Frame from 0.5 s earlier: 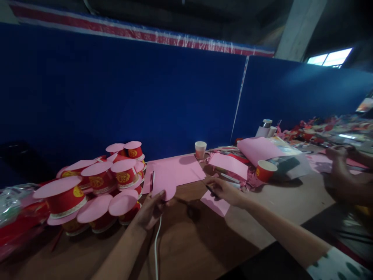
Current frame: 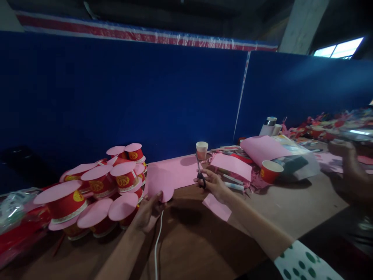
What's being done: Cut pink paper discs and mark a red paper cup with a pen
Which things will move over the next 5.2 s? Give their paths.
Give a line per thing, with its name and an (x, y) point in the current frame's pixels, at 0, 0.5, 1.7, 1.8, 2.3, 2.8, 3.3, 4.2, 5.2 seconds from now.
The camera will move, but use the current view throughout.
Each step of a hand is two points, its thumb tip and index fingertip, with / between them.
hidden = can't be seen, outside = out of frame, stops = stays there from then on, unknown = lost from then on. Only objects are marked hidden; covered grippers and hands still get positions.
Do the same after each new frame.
rounded pink paper piece: (161, 185) (184, 189) (184, 193) (184, 193) (189, 183) (189, 184) stops
left hand: (164, 194)/(161, 194) (180, 189)/(182, 184) (179, 196)/(181, 194) (179, 196)/(181, 194) (170, 188)/(173, 189) (191, 208)/(193, 212) (192, 213)/(194, 217) (190, 212)/(191, 215) (189, 208)/(188, 215)
right hand: (199, 181)/(199, 171) (203, 176)/(203, 170) (194, 191)/(194, 181) (194, 191)/(194, 182) (198, 183)/(199, 175) stops

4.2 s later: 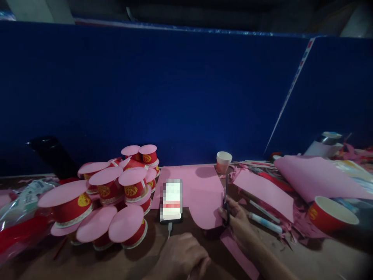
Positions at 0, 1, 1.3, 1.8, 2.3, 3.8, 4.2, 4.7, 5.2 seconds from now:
black-handled scissors: (226, 202) (223, 201) (224, 201) (224, 203) (226, 200) (220, 210) (225, 206) (223, 206) (222, 207)
rounded pink paper piece: (206, 209) (205, 210) (205, 210) (205, 209) (207, 210) (199, 224) (200, 225) stops
left hand: (204, 255)/(206, 262) (204, 248)/(200, 256) (201, 247)/(202, 254) (198, 245)/(199, 250) (187, 224)/(186, 210) (197, 231)/(194, 237) (197, 231)/(197, 234) (198, 233)/(202, 225) (198, 233)/(202, 225)
right hand: (217, 211)/(220, 199) (216, 209)/(218, 198) (216, 212)/(217, 198) (216, 213)/(217, 198) (216, 213)/(218, 199) (213, 224)/(214, 206) (220, 209)/(218, 201) (219, 211)/(218, 200) (217, 212)/(228, 214)

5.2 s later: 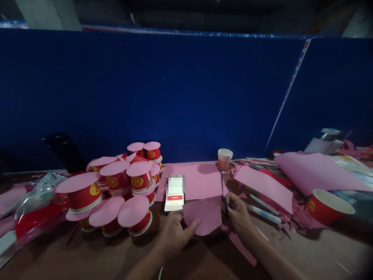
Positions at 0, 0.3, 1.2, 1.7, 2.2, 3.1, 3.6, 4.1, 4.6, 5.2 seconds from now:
left hand: (200, 219)/(204, 213) (200, 219)/(204, 214) (200, 218)/(204, 216) (200, 218)/(203, 217) (200, 218)/(202, 218) (199, 217)/(200, 220) stops
right hand: (218, 202)/(229, 205) (218, 201)/(228, 202) (219, 200)/(228, 200) (220, 201)/(229, 202) (219, 202)/(225, 197) (218, 205)/(218, 192) stops

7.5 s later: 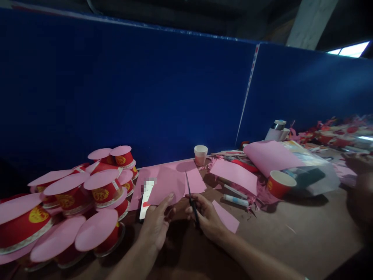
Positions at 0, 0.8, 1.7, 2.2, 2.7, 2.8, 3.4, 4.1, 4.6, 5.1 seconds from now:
left hand: (173, 195)/(170, 197) (175, 197)/(173, 200) (177, 197)/(175, 203) stops

